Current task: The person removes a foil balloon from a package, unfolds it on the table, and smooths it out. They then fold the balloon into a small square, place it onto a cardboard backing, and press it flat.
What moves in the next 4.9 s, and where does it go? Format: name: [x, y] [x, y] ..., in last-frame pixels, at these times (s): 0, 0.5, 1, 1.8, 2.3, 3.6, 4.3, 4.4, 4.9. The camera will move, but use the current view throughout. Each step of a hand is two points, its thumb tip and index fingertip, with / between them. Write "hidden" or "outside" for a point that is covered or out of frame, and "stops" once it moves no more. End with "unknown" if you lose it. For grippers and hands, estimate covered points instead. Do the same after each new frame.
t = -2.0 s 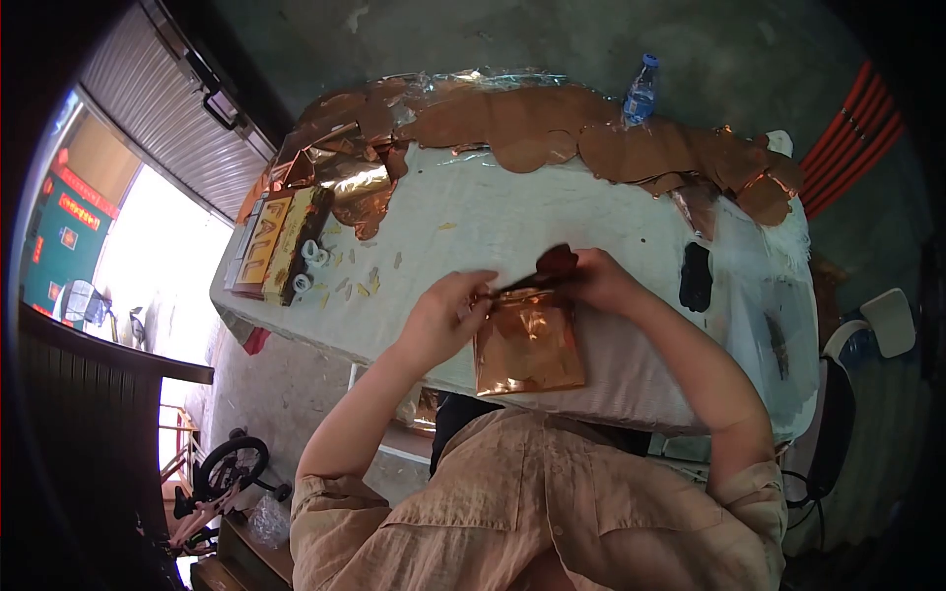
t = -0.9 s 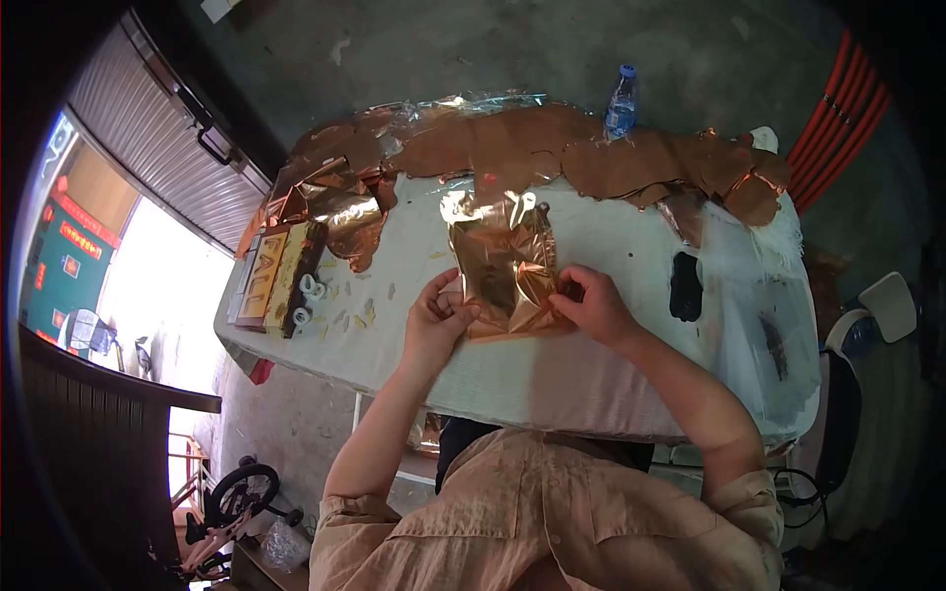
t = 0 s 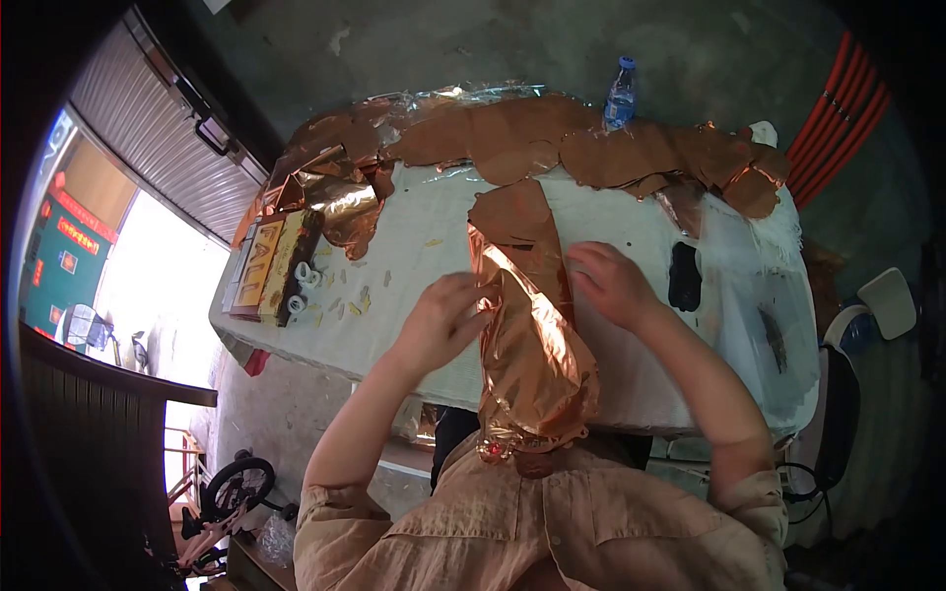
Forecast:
left hand: [481, 324]/[495, 296] [508, 319]/[503, 270] [509, 330]/[507, 274] [502, 334]/[502, 279] [476, 433]/[489, 388] [479, 406]/[497, 386] [476, 345]/[480, 310] [478, 350]/[481, 308] [483, 377]/[495, 331]
right hand: [575, 279]/[571, 254] [531, 288]/[535, 240] [530, 287]/[534, 241] unknown

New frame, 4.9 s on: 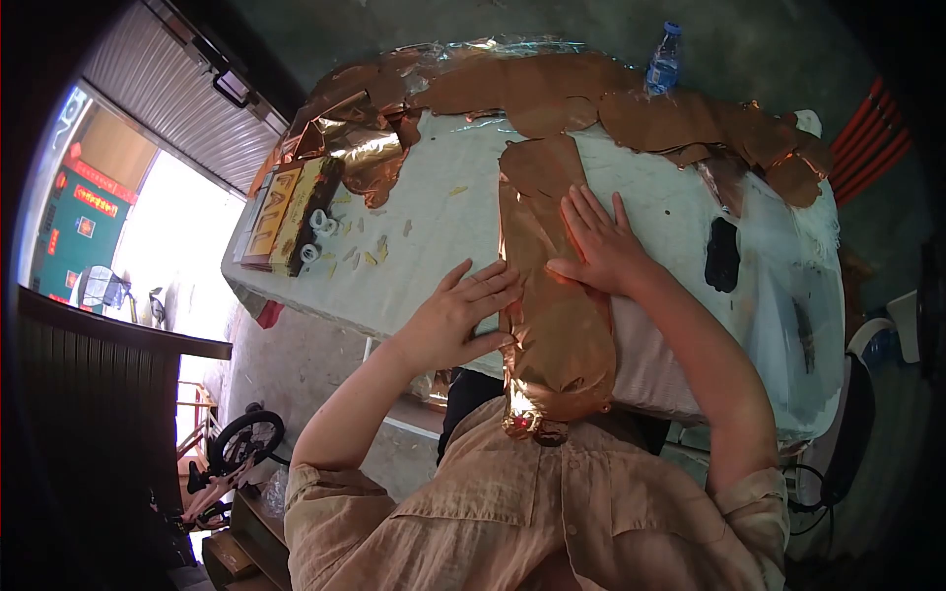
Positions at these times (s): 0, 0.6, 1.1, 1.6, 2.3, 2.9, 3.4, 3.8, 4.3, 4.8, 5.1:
copper foil balloon: [556, 290] [557, 292] [558, 290] [558, 290] [554, 292] [555, 295] [554, 294] [556, 287] [556, 273] [549, 204] [548, 208]
left hand: [504, 339]/[520, 290] [514, 341]/[526, 297] [512, 339]/[531, 304] [490, 370]/[518, 340] [499, 354]/[512, 334] [498, 332]/[520, 309] [506, 301]/[526, 283] [511, 301]/[528, 285] [510, 285]/[520, 271] [524, 255]/[517, 249] [520, 259]/[507, 215]

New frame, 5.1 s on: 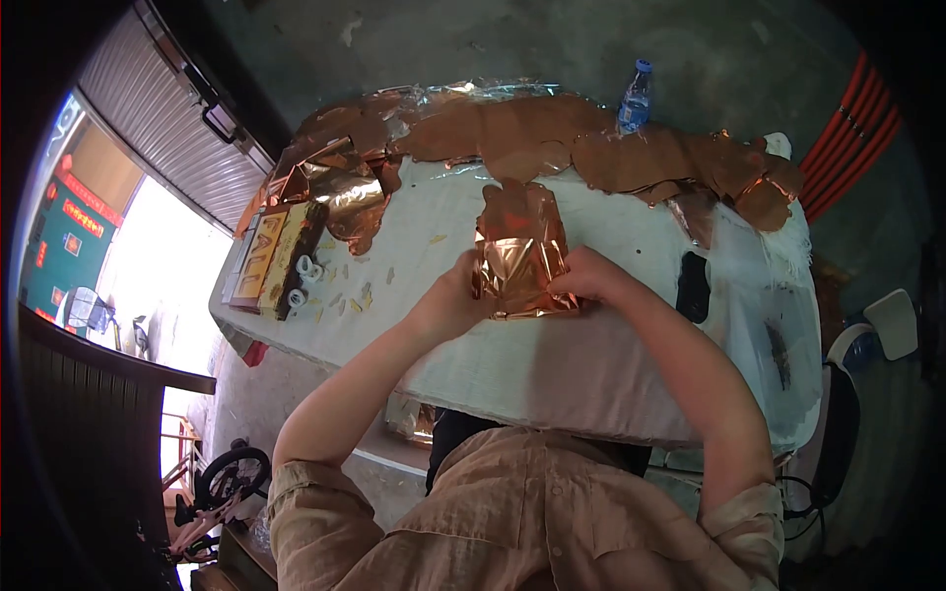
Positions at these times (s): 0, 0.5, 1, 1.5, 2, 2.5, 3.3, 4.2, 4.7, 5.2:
left hand: [497, 305]/[485, 263] [498, 328]/[501, 309] [491, 332]/[498, 316] [481, 336]/[500, 320] [482, 341]/[498, 318] [483, 338]/[495, 296] [534, 248]/[546, 230] [547, 237]/[554, 228] [546, 234]/[555, 226] [469, 239]/[474, 230]
right hand: [548, 287]/[551, 286] [549, 294]/[560, 293] [551, 295]/[561, 296] [557, 290]/[565, 267] [536, 314]/[544, 264] stops

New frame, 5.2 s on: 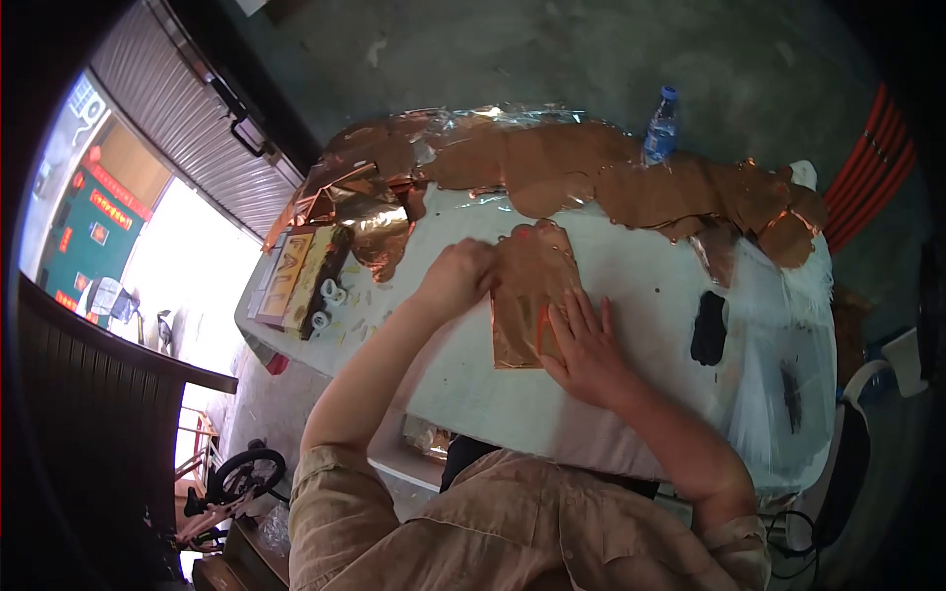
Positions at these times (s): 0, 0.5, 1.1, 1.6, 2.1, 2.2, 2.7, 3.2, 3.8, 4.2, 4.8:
copper foil balloon: [534, 298] [531, 298] [532, 299] [532, 297] [533, 297] [533, 296] [534, 296] [536, 312] [541, 346] [545, 384] [543, 387]
left hand: [489, 274]/[494, 265] [485, 327]/[498, 314] [510, 317]/[493, 290] [507, 313]/[495, 279] [497, 282]/[481, 281] [498, 276]/[482, 280] [500, 267]/[492, 275] [499, 296]/[495, 299] [505, 327]/[494, 333] [491, 351]/[497, 342] [507, 414]/[515, 390]
right hand: [547, 357]/[557, 305] [547, 358]/[557, 303] [548, 357]/[557, 303] [546, 356]/[557, 304] [547, 355]/[559, 304] [547, 355]/[558, 304] [537, 358]/[559, 303] [576, 319]/[582, 286] [569, 323]/[571, 319] [578, 350]/[583, 346] [581, 356]/[581, 353]

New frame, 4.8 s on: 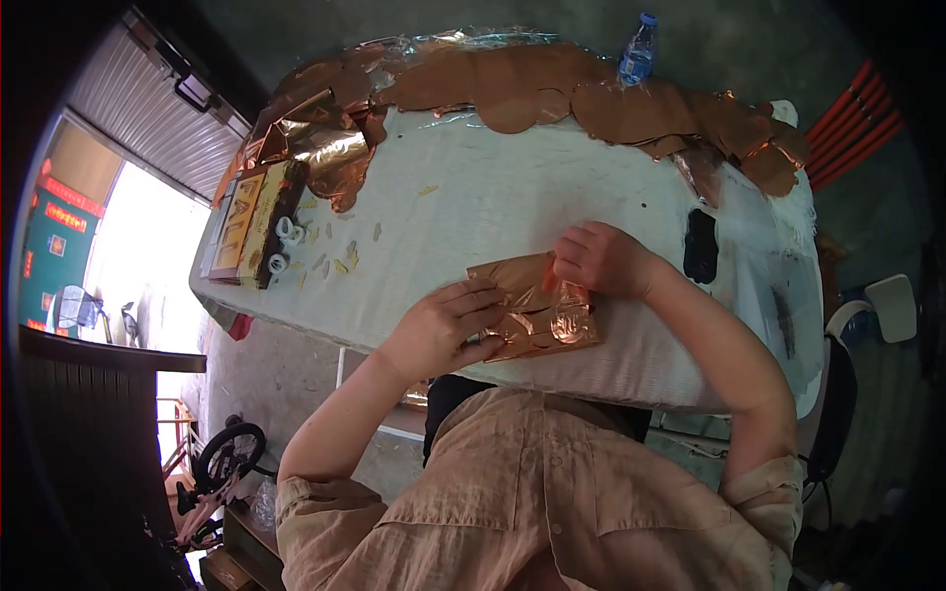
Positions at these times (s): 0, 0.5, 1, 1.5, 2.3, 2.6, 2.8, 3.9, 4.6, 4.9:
left hand: [497, 341]/[504, 312] [498, 343]/[502, 313] [496, 344]/[502, 311] [434, 319]/[448, 302] [486, 296]/[497, 258] [523, 340]/[527, 271] [522, 342]/[529, 274] unknown
right hand: [571, 273]/[571, 269] [534, 293]/[527, 252] [533, 310]/[532, 249] unknown

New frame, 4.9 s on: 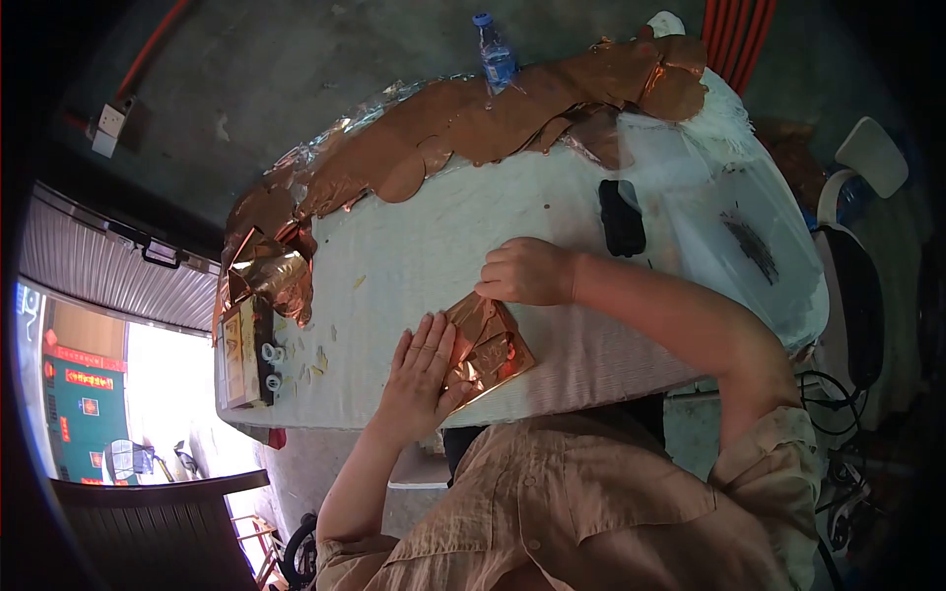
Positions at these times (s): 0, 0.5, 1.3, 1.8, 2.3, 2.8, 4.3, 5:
copper foil balloon: [480, 349] [478, 346] [477, 350] [478, 349] [477, 347] [460, 359] [410, 298] [440, 277]
right hand: [497, 292]/[500, 290] [494, 292]/[503, 287] [494, 291]/[501, 288] [495, 296]/[501, 294] [491, 276]/[488, 277] [470, 355]/[457, 302] [466, 285]/[456, 264] [468, 288]/[468, 272]

